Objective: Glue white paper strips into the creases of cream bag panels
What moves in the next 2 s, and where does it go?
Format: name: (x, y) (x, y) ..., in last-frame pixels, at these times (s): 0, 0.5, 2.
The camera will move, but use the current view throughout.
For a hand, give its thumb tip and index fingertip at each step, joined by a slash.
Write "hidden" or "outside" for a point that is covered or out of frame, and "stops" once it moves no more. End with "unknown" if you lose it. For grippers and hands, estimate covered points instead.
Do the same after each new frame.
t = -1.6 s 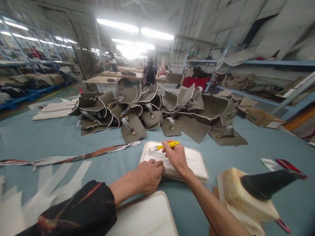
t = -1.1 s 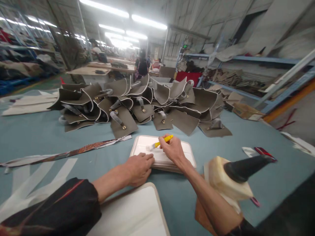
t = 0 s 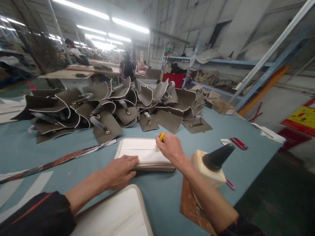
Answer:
yellow-handled glue brush: (160, 139) (145, 142) (166, 150)
cream bag panel: (144, 151) (144, 151) (136, 130)
left hand: (133, 173)/(140, 163) (132, 174)/(140, 166) (107, 144)/(108, 148)
right hand: (158, 138)/(159, 143) (144, 138)/(144, 144) (166, 143)/(164, 150)

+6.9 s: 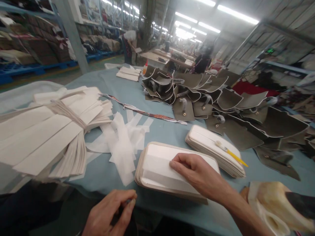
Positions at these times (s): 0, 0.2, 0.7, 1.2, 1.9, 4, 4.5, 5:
white paper strip: (172, 169) (175, 170) (177, 170) (180, 169) (178, 168) (178, 163) (172, 167) (176, 167)
left hand: (132, 204)/(134, 198) (130, 198)/(132, 192) (132, 186)/(136, 175) (152, 193)/(152, 166) (148, 186)/(143, 158) unknown
right hand: (170, 163)/(174, 174) (168, 161)/(173, 170) (170, 161)/(172, 169) (169, 160)/(170, 167) (170, 158)/(171, 165) (231, 169)/(239, 183) (224, 172)/(229, 184) (222, 173)/(228, 185)

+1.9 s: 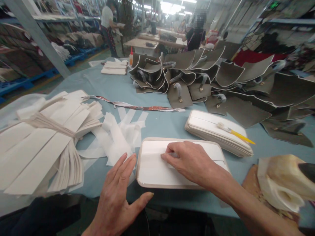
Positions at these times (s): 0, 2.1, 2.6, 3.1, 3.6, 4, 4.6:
right hand: (166, 154)/(169, 160) (235, 154)/(245, 167) (228, 158)/(235, 169) (226, 159)/(233, 170) (227, 160)/(228, 166) (224, 174)/(221, 152) (207, 186)/(214, 164)

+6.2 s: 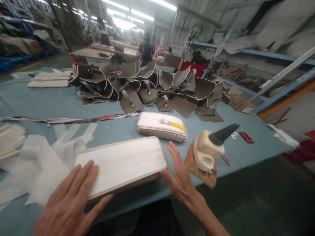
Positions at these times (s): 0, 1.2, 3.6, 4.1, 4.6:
cream bag panel: (124, 164) (121, 167) (128, 168) (142, 154) (142, 154)
white paper strip: (125, 164) (120, 168) (135, 164) (125, 163) (125, 163)
stack of cream bag panels: (125, 172) (121, 176) (126, 176) (143, 155) (143, 155)
left hand: (104, 197)/(97, 168) (167, 194)/(165, 184) (60, 206)/(71, 170) unknown
right hand: (162, 168)/(166, 145) (135, 145)/(143, 147) unknown

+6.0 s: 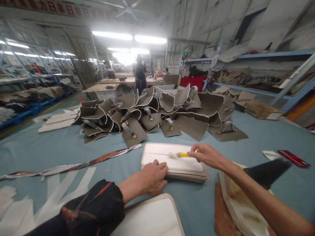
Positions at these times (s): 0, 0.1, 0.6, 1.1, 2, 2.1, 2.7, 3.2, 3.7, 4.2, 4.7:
yellow-handled glue brush: (183, 155) (184, 152) (181, 146) (160, 149) (161, 150) (164, 148) (183, 151) (207, 154) (210, 155) (213, 154) (220, 174)
left hand: (165, 183)/(169, 173) (165, 183)/(168, 174) (166, 185)/(168, 175) (165, 185)/(167, 173) (166, 186)/(167, 174) (165, 185)/(167, 174) (165, 181)/(169, 171) (163, 180)/(169, 168) (163, 181)/(169, 170) (164, 169)/(167, 167) (165, 164)/(163, 158)
right hand: (187, 152)/(191, 155) (186, 148)/(192, 153) (179, 141)/(180, 148) (160, 144)/(159, 149) (162, 145)/(160, 149) (164, 144)/(161, 148) (188, 148)/(186, 152) (210, 151)/(206, 155) (213, 151)/(210, 157) (218, 151)/(214, 156) (228, 169)/(220, 171)

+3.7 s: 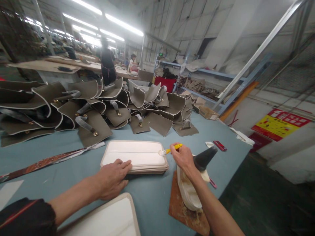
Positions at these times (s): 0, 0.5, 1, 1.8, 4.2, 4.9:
yellow-handled glue brush: (171, 149) (172, 149) (176, 166) (171, 170) (149, 157) (149, 157)
cream bag panel: (135, 154) (135, 154) (135, 154) (140, 153) hidden outside
left hand: (124, 182)/(133, 169) (126, 169)/(130, 166) (128, 163)/(128, 158) (133, 166)/(133, 138) unknown
right hand: (173, 146)/(171, 151) (176, 146)/(173, 150) (181, 161)/(176, 163) (178, 164)/(172, 167) (155, 156)/(154, 165) outside

